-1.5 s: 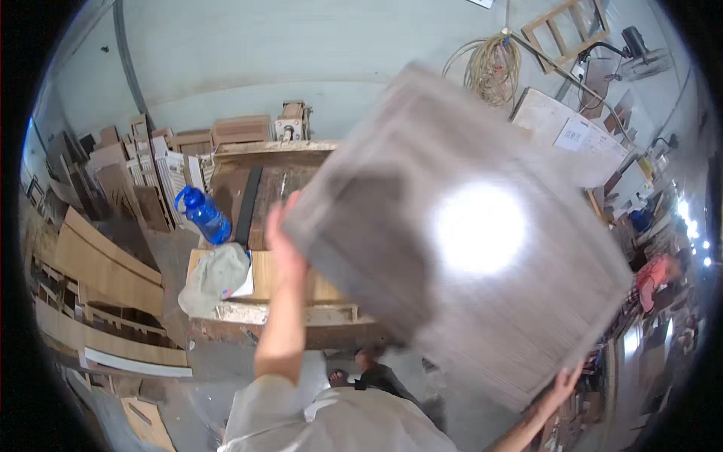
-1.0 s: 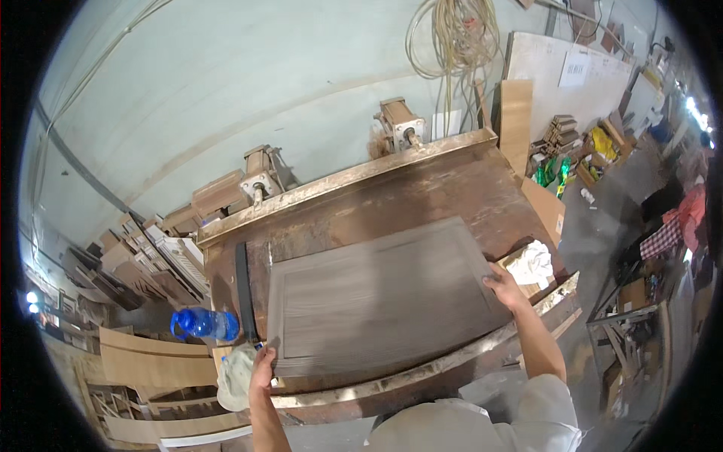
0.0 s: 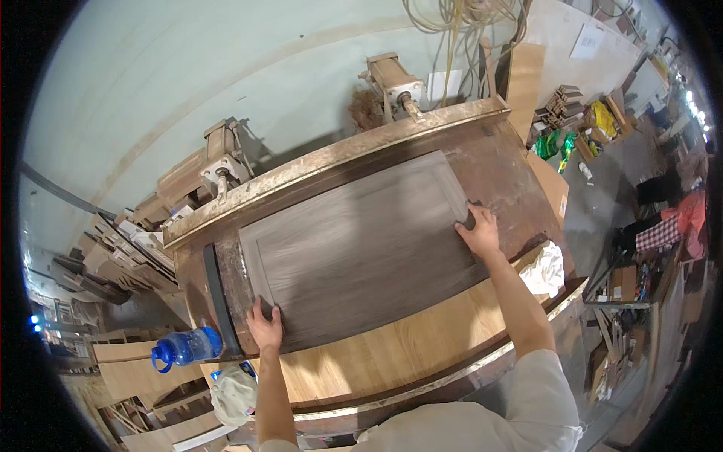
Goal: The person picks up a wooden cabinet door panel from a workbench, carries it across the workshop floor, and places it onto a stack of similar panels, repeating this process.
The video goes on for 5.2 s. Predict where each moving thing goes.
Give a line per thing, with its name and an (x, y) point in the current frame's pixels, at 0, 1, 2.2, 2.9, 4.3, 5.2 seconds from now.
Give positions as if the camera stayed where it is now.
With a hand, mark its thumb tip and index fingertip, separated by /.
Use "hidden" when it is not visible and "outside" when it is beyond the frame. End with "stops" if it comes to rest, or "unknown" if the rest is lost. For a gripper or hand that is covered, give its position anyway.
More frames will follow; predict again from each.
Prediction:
grey wood-grain cabinet door panel: (361, 253) (361, 249) (355, 254) (384, 393) outside outside
left hand: (276, 310)/(256, 297) (271, 294)/(257, 287) (262, 277)/(250, 280) (266, 373)/(282, 366) outside outside
right hand: (460, 224)/(468, 205) (458, 214)/(466, 202) (463, 198)/(477, 189) (595, 337)/(572, 309) unknown

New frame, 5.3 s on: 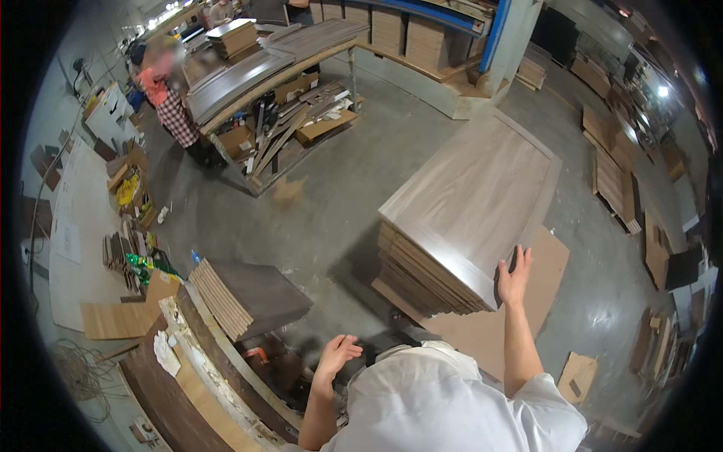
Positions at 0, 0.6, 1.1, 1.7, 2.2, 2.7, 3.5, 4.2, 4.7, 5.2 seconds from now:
grey wood-grain cabinet door panel: (477, 201) (487, 187) stops
grey wood-grain cabinet door panel: (265, 294) (265, 294) (265, 294) (282, 267) (224, 236) (139, 295) (248, 442) (240, 446) stops
left hand: (350, 335)/(357, 339) (218, 372)/(215, 370) (229, 388)/(221, 394) (228, 385)/(224, 392) (219, 378)/(219, 384) (210, 444)/(205, 427) outside outside outside outside
right hand: (503, 262)/(520, 245) (423, 234)/(424, 217) (249, 291)/(253, 288) (270, 267)/(280, 264) (240, 242)/(250, 232) (208, 220)/(215, 190) (186, 392)/(180, 386) (187, 396)/(177, 393) (178, 405)/(170, 401) (177, 405)/(170, 400)

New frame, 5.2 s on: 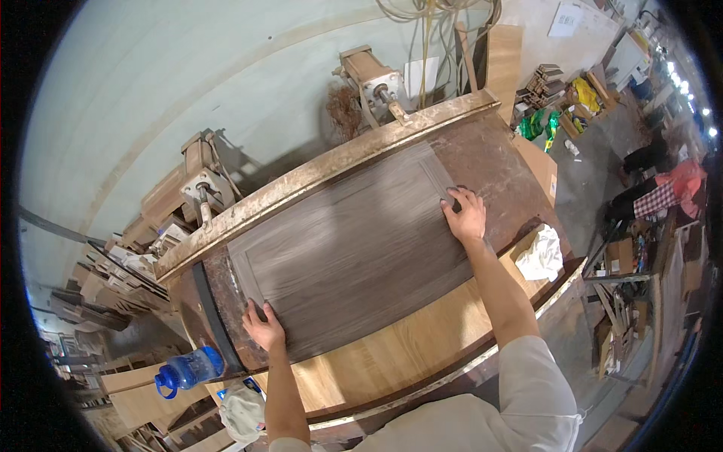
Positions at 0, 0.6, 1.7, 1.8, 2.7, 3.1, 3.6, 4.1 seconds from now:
grey wood-grain cabinet door panel: (350, 253) (349, 254) (349, 258) (351, 256) (377, 321) (421, 374) (510, 447) outside
left hand: (266, 304)/(249, 299) (267, 305)/(249, 300) (270, 305)/(250, 300) (269, 304)/(249, 300) (241, 369)/(250, 363) (282, 374)/(289, 371) (394, 366)/(405, 359) (533, 406)/(532, 398)
right hand: (446, 203)/(452, 190) (446, 203)/(452, 190) (451, 200)/(460, 184) (452, 199)/(465, 182) (552, 241)/(539, 228) (556, 342)/(536, 326) outside outside

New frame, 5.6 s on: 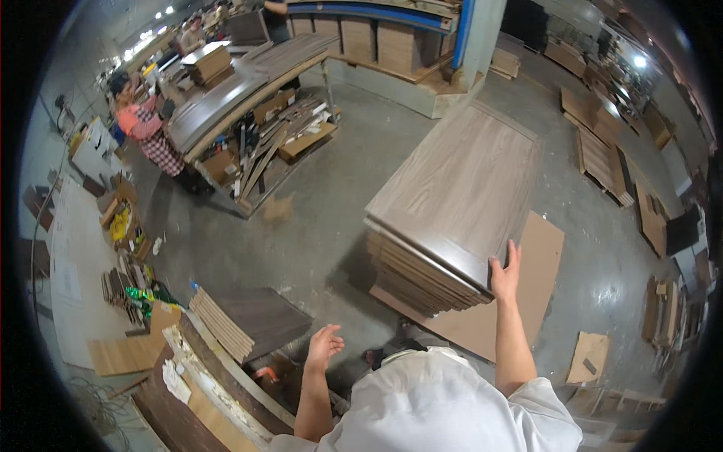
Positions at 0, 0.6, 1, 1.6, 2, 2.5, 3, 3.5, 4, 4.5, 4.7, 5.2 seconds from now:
grey wood-grain cabinet door panel: (267, 316) (267, 316) (267, 316) (279, 289) (273, 266) (141, 259) (222, 444) outside outside stops
left hand: (330, 324)/(339, 327) (254, 413)/(228, 421) (261, 410)/(235, 424) (256, 402)/(233, 418) (245, 400)/(230, 413) (223, 411)/(225, 406) outside outside outside outside stops
right hand: (494, 259)/(513, 241) (298, 300)/(297, 298) (246, 324)/(252, 319) (260, 293)/(268, 287) (262, 256)/(266, 254) (211, 265)/(210, 245) (177, 354)/(164, 338) (200, 418)/(195, 414) (201, 432)/(190, 427) (199, 434)/(187, 428) stops

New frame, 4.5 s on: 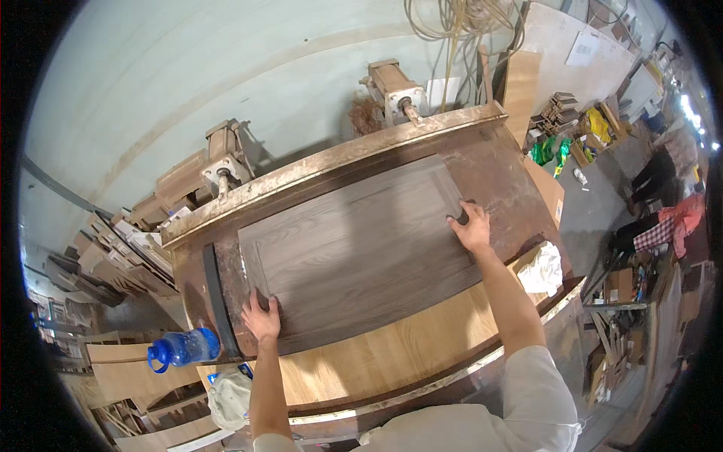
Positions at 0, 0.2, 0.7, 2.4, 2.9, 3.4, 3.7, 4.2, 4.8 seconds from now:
grey wood-grain cabinet door panel: (357, 255) (355, 256) (354, 255) (360, 254) (354, 251) (406, 325) (413, 359) (509, 448) outside
left hand: (273, 300)/(252, 289) (271, 294)/(253, 285) (270, 295)/(254, 285) (272, 294)/(256, 284) (245, 292)/(238, 289) (249, 356)/(264, 353) (272, 359)/(282, 352) (429, 387)/(452, 364) outside/(554, 446)
right hand: (452, 221)/(462, 203) (452, 217)/(461, 203) (453, 217)/(461, 204) (454, 214)/(466, 198) (459, 198)/(464, 194) (566, 285)/(543, 263) (575, 367)/(557, 340) unknown

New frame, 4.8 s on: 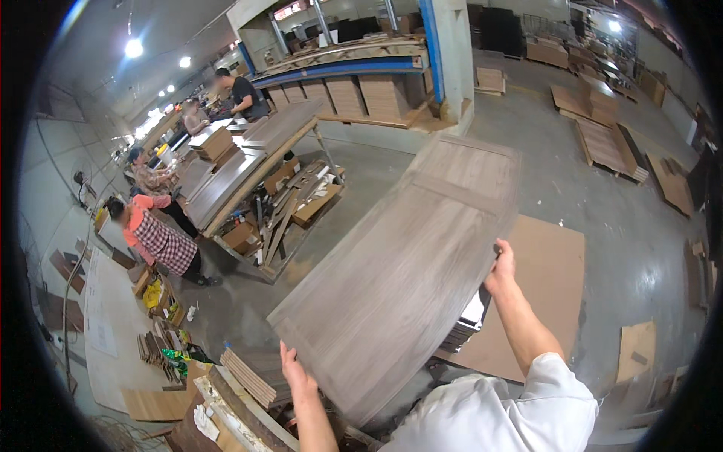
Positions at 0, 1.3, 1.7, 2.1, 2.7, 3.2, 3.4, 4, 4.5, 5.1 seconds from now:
grey wood-grain cabinet door panel: (390, 292) (449, 216) (452, 221) (448, 225) (448, 225) (445, 213) (446, 215) (442, 209) (443, 216) (443, 215)
left hand: (295, 350)/(287, 334) (391, 417)/(404, 403) (388, 420)/(390, 425) (386, 404)/(390, 403) (353, 322)/(346, 301) (365, 279)/(366, 239) (367, 277)/(370, 238) (371, 277)/(371, 239) (365, 300)/(363, 256) (371, 286)/(362, 245)
right hand: (500, 239)/(488, 234) (492, 238)/(508, 224) (496, 238)/(509, 226) (496, 253)/(507, 243) (500, 259)/(511, 250) (465, 328)/(487, 290) (469, 328)/(491, 293) (470, 314)/(501, 288) (462, 345)/(498, 309) (470, 328)/(505, 296)

